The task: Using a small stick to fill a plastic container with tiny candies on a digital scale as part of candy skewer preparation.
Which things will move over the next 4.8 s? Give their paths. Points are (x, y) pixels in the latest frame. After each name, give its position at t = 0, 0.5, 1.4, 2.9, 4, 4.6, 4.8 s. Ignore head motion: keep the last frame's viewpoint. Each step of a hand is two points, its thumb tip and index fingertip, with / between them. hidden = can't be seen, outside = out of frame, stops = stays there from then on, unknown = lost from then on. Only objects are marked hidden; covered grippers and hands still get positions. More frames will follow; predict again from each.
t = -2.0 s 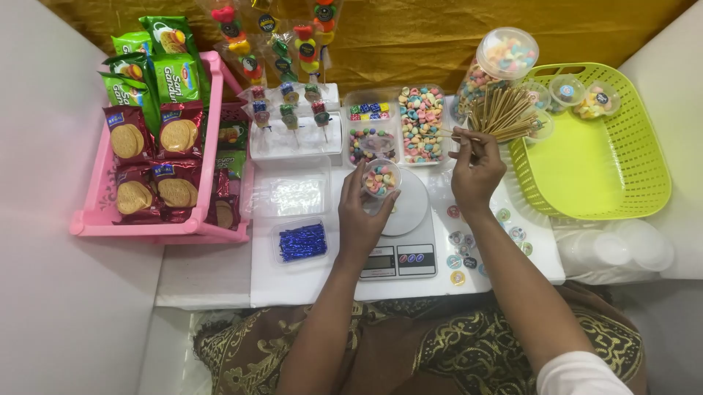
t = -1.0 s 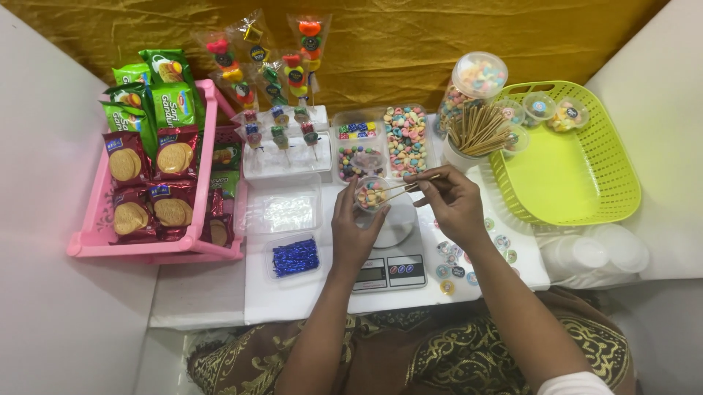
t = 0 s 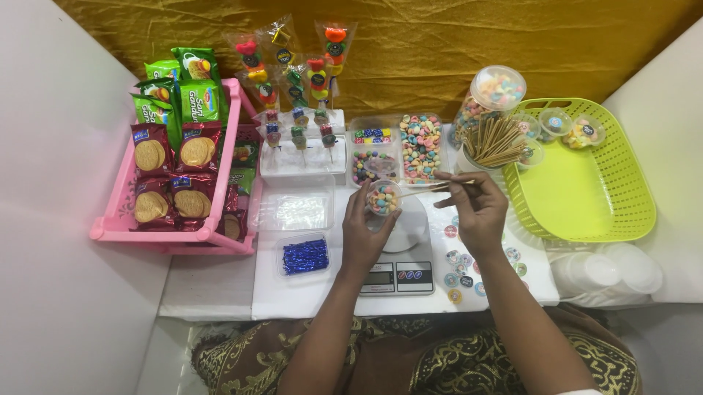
pair of thin wooden sticks: (434, 185) (456, 155) (432, 153) (446, 162) (459, 161) (457, 170) (456, 169)
right hand: (453, 182)/(450, 181) (457, 156)/(454, 153) (436, 149)/(425, 149) (445, 159)/(443, 159) (472, 159)/(470, 155) (462, 168)/(461, 163) (470, 168)/(471, 164)

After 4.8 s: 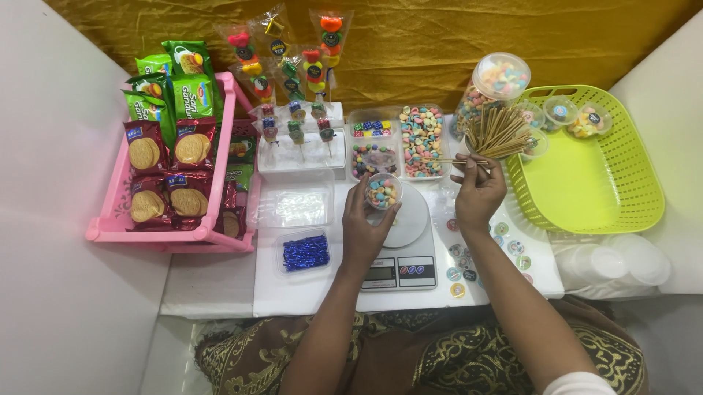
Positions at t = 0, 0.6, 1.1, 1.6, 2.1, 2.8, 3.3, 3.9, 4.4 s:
pair of thin wooden sticks: (457, 161) (452, 165) (454, 166) (455, 166) (420, 184) (457, 157) (462, 158) (450, 167) (455, 164)
right hand: (471, 160)/(472, 155) (454, 163)/(452, 161) (462, 163)/(462, 161) (462, 165)/(461, 163) (433, 175)/(431, 172) (466, 157)/(465, 154) (477, 157)/(476, 154) (453, 165)/(450, 162) (460, 161)/(457, 160)

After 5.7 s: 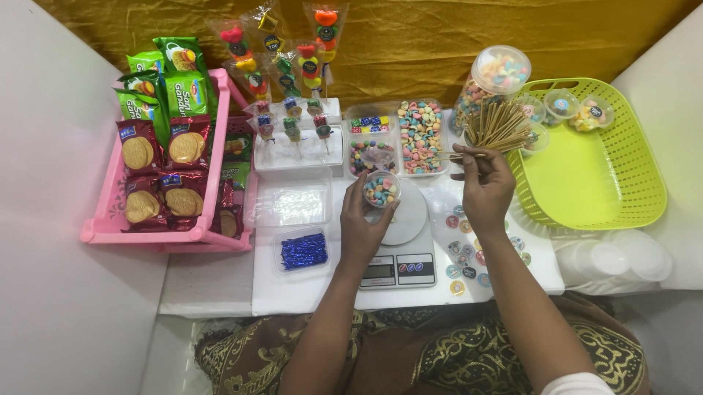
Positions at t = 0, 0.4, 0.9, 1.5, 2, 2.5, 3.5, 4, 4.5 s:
pair of thin wooden sticks: (461, 155) (451, 162) (453, 164) (460, 155) (465, 155) (439, 167) (457, 162) (448, 165) (450, 165)
right hand: (467, 154)/(464, 151) (452, 161)/(450, 160) (460, 162)/(458, 160) (469, 154)/(467, 153) (481, 154)/(479, 151) (447, 163)/(447, 161) (461, 159)/(458, 158) (451, 164)/(446, 163) (454, 164)/(451, 161)

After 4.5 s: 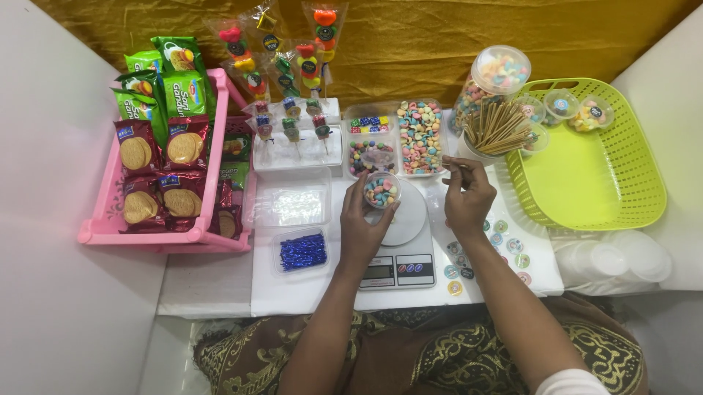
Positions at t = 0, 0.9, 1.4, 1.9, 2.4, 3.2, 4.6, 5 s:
pair of thin wooden sticks: (449, 165) (422, 172) (450, 160) (454, 162) (417, 178) (448, 156) (417, 177) (445, 145)
right hand: (453, 164)/(450, 161) (445, 165)/(444, 164) (452, 159)/(450, 157) (459, 159)/(457, 158) (429, 173)/(429, 171) (452, 155)/(447, 152) (436, 169)/(433, 165) (447, 150)/(441, 150)

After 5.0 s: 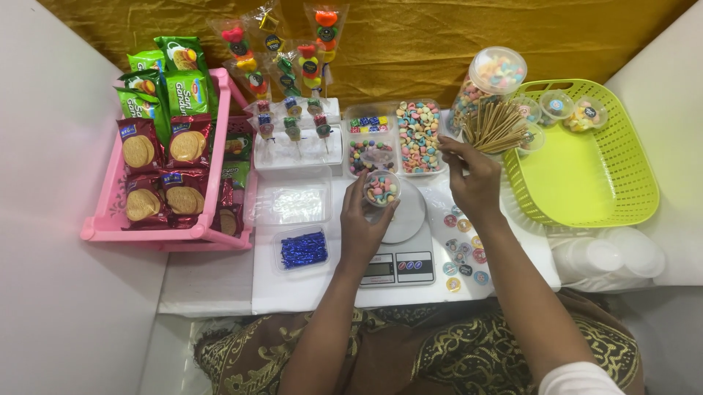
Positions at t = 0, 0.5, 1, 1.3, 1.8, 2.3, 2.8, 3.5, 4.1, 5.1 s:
small clear plastic candy cup: (381, 189) (381, 190) (394, 197) (396, 202) (391, 215) (399, 228) stops
pair of thin wooden sticks: (445, 144) (421, 147) (419, 153) stops
round clear plastic lid: (378, 156) (378, 156) (402, 165) (398, 196) (391, 210) (398, 222) stops
left hand: (398, 201)/(366, 169) (397, 201)/(365, 170) (407, 216)/(354, 172) (409, 220)/(368, 175) (367, 192)/(385, 197) (390, 202)/(384, 201) (387, 201)/(388, 205) (389, 202)/(385, 205) (390, 203)/(387, 206) (387, 199)/(395, 204)
right hand: (447, 149)/(441, 149) (431, 170)/(414, 163) (419, 170)/(438, 134) (409, 196)/(406, 165) (396, 214)/(394, 193) (404, 201)/(394, 213) (407, 202)/(396, 218) (407, 197)/(402, 221) (411, 201)/(404, 222) (414, 195)/(402, 207)

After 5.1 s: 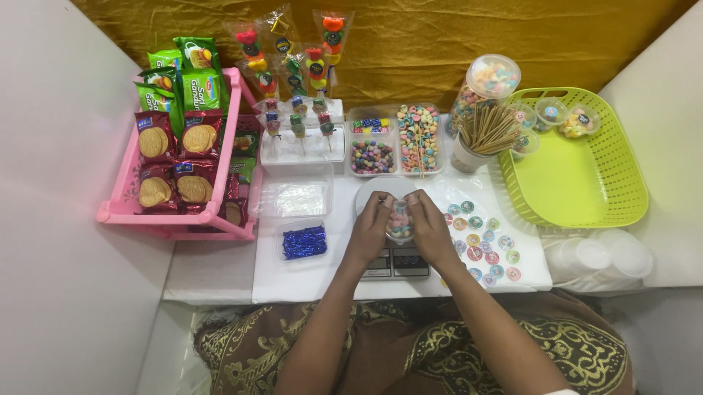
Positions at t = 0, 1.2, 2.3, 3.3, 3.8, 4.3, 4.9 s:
small clear plastic candy cup: (399, 223) (353, 201) (358, 202) (388, 210) (388, 204) stops
round clear plastic lid: (399, 217) (353, 197) (358, 199) (388, 207) (388, 200) stops
tiny pale candy: hidden (385, 215) (430, 196) hidden hidden (428, 204) (428, 204)
left hand: (388, 198)/(395, 203) (337, 181)/(352, 190) (342, 183)/(357, 191) (373, 192)/(378, 197) (362, 190)/(367, 195) (339, 185)/(354, 193) (340, 186)/(352, 194)
right hand: (414, 195)/(402, 206) (403, 257)/(409, 258) (434, 196)/(434, 193) (382, 232)/(392, 188) (384, 224)/(398, 177) (443, 220)/(444, 215) (405, 260)/(415, 260)

